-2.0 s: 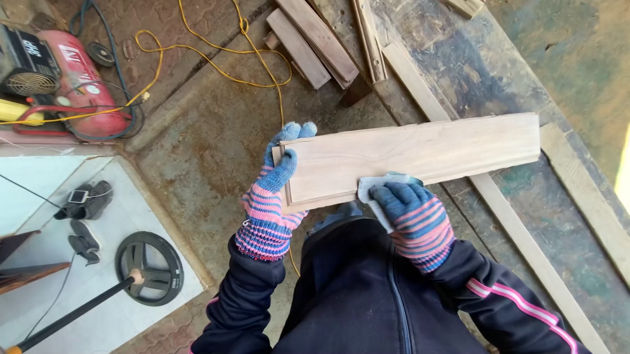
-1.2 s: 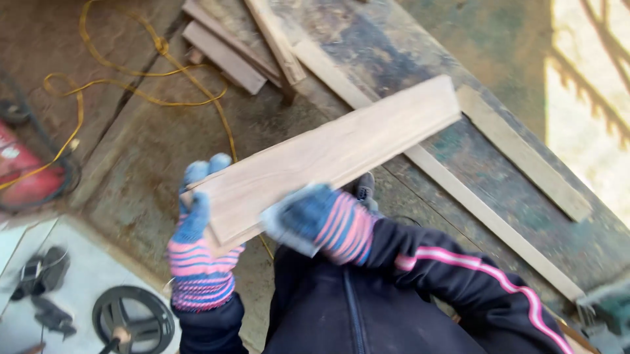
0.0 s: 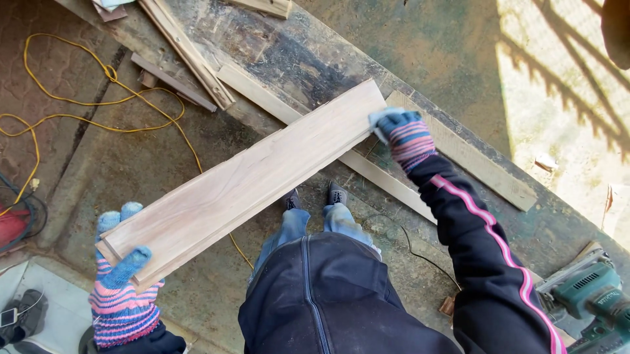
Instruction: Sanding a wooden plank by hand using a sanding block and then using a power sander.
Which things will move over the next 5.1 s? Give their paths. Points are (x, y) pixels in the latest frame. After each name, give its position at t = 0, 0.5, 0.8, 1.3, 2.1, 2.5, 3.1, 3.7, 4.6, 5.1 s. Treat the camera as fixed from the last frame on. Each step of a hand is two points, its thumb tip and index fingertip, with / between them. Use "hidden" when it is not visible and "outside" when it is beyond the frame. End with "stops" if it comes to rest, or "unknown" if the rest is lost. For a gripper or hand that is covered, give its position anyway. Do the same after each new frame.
pale wooden plank with grooved edges: (251, 181) (267, 178) (274, 174) (275, 175) (314, 160) (315, 171) (300, 165) (360, 163) (389, 156) (389, 156)
folded blue-grey sandpaper: (381, 120) (386, 116) (381, 116) (391, 112) (248, 261) (254, 259) (390, 151) (524, 157) (375, 217) (379, 206)
left hand: (150, 256)/(117, 217) (170, 242)/(144, 213) (175, 238)/(149, 211) (174, 241)/(151, 211) (183, 255)/(167, 231) (166, 272)/(170, 240) (196, 252)/(186, 226) (247, 182)/(248, 151) (383, 205)/(389, 194) (368, 207)/(367, 198)
right hand: (378, 133)/(372, 123) (388, 126)/(387, 117) (383, 129)/(378, 121) (393, 121)/(387, 111) (269, 263)/(243, 256) (262, 276)/(250, 261) (403, 163)/(388, 151) (526, 168)/(529, 159) (395, 223)/(381, 226) (387, 214)/(358, 205)

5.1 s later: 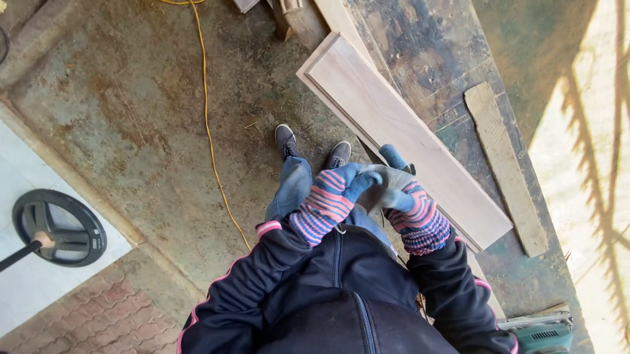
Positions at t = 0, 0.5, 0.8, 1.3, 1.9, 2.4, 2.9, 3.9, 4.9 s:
pale wooden plank with grooved edges: (404, 140) (404, 140) (428, 134) (439, 141) (423, 161) (427, 154) (435, 165) (421, 152) (423, 142)
folded blue-grey sandpaper: (386, 183) (379, 141) (385, 123) (386, 97) (373, 99) (373, 89) (356, 109) (443, 180) (411, 155)
left hand: (373, 179)/(375, 169) (360, 81)/(337, 80) (375, 54)/(386, 25) (393, 34)/(396, 20) (404, 66)/(399, 53) (383, 56)/(378, 44) (339, 64)/(336, 54) (401, 59)/(399, 49) (437, 105)/(445, 90)
right hand: (393, 194)/(363, 172) (380, 142)/(382, 134) (390, 127)/(385, 112) (385, 103)/(385, 87) (368, 104)/(376, 93) (380, 95)/(379, 84) (359, 116)/(365, 108) (446, 185)/(448, 170) (414, 162)/(418, 156)

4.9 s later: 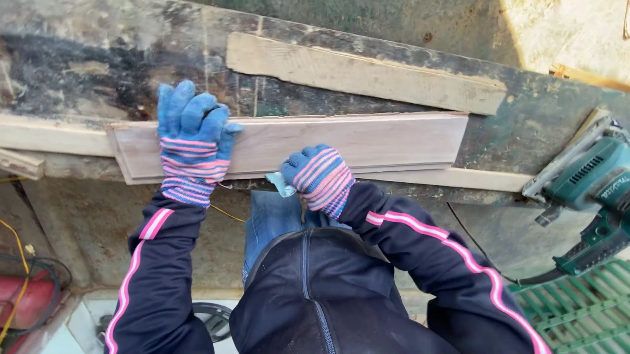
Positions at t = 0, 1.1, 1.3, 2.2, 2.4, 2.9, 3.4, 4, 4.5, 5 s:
pale wooden plank with grooved edges: (290, 146) (289, 143) (287, 147) (295, 128) (303, 130) (136, 101) (244, 93) (224, 125) (201, 136) (193, 132)
folded blue-grey sandpaper: (281, 183) (435, 168) (441, 170) (443, 199) (455, 206) (525, 213) (473, 171) (236, 163) (191, 188) (179, 188)
left hand: (240, 129)/(226, 112) (238, 127)/(224, 113) (237, 128)/(224, 111) (321, 134)/(322, 77) (308, 115)/(309, 90) (47, 81)/(82, 28) (249, 135)/(262, 125) (113, 183)/(96, 180) (123, 175)/(108, 168) (115, 178)/(105, 169)
right hand: (292, 185)/(290, 175) (432, 171)/(423, 159) (448, 173)/(440, 161) (445, 193)/(450, 188) (447, 203)/(454, 204) (527, 212)/(510, 212) (461, 166)/(454, 162) (257, 160)/(239, 152) (200, 187)/(184, 182) (184, 182)/(170, 178)

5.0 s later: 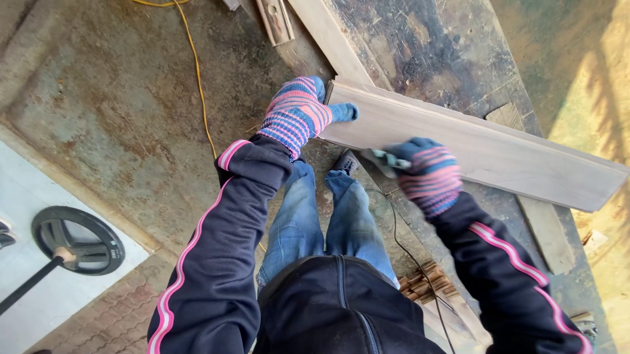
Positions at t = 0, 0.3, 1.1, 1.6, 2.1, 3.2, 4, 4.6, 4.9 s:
pale wooden plank with grooved edges: (468, 149) (479, 145) (474, 150) (455, 160) (459, 164) (456, 157) (499, 163) (493, 165) (490, 163)
folded blue-grey sandpaper: (386, 161) (334, 139) (503, 199) (409, 177) (419, 181) (444, 190) (494, 202) (505, 215) (500, 215)
left hand: (356, 115)/(320, 91) (358, 110)/(321, 86) (432, 117)/(433, 87) (434, 129)/(419, 98) (434, 131)/(418, 99) (426, 123)/(418, 98) (502, 167)/(511, 138) (495, 168)/(507, 137) (492, 168)/(506, 138)
right hand: (397, 162)/(389, 150) (353, 157)/(357, 146) (505, 201)/(503, 189) (415, 182)/(419, 173) (419, 186)/(421, 176) (455, 194)/(457, 192) (498, 207)/(504, 203) (512, 216)/(514, 215) (516, 220)/(515, 218)

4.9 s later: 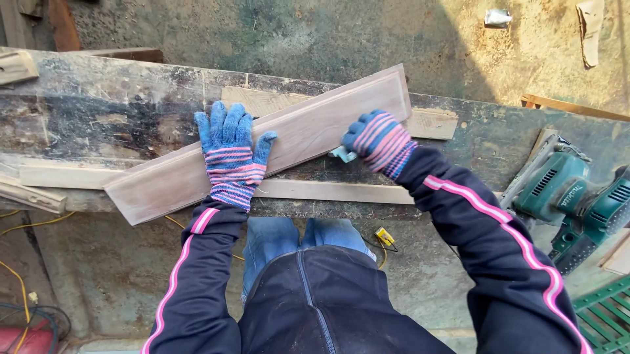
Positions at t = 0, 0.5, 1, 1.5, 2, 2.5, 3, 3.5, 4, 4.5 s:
pale wooden plank with grooved edges: (266, 143) (266, 140) (264, 145) (264, 144) (263, 140) (265, 146) (258, 147) (263, 150) (273, 161) (280, 160)
folded blue-grey sandpaper: (344, 153) (404, 116) (383, 151) (365, 146) (433, 106) (344, 155) (365, 155) (476, 144) (451, 216) (461, 240)
left hand: (276, 141)/(249, 117) (275, 138)/(247, 115) (277, 141)/(249, 115) (275, 143)/(250, 115) (273, 141)/(249, 114) (275, 143)/(250, 115) (271, 141)/(247, 117) (273, 144)/(251, 119) (390, 166)/(397, 141) (386, 160)/(398, 150)
right hand: (361, 143)/(360, 141) (410, 109)/(407, 103) (393, 151)/(381, 142) (380, 140)/(373, 136) (442, 115)/(440, 108) (351, 153)/(354, 147) (370, 162)/(364, 154) (475, 152)/(480, 153) (446, 217)/(456, 217) (456, 241)/(457, 235)

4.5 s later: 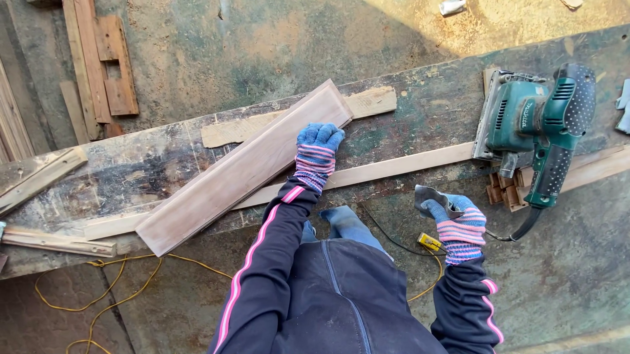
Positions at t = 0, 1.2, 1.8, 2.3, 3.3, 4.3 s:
pale wooden plank with grooved edges: (246, 167) (233, 163) (229, 161) (230, 160) (223, 180) (234, 168)
folded blue-grey sandpaper: (433, 201) (329, 142) (330, 124) (336, 123) (270, 207) (302, 228)
left hand: (337, 146)/(342, 134) (222, 166)/(197, 152) (254, 145)/(233, 131) (256, 144)/(233, 128) (261, 216)/(268, 211) (162, 235)/(155, 233)
right hand: (426, 202)/(429, 197) (335, 134)/(327, 131) (335, 121)/(329, 119) (345, 115)/(339, 114) (268, 253)/(273, 182) (300, 234)/(307, 224)

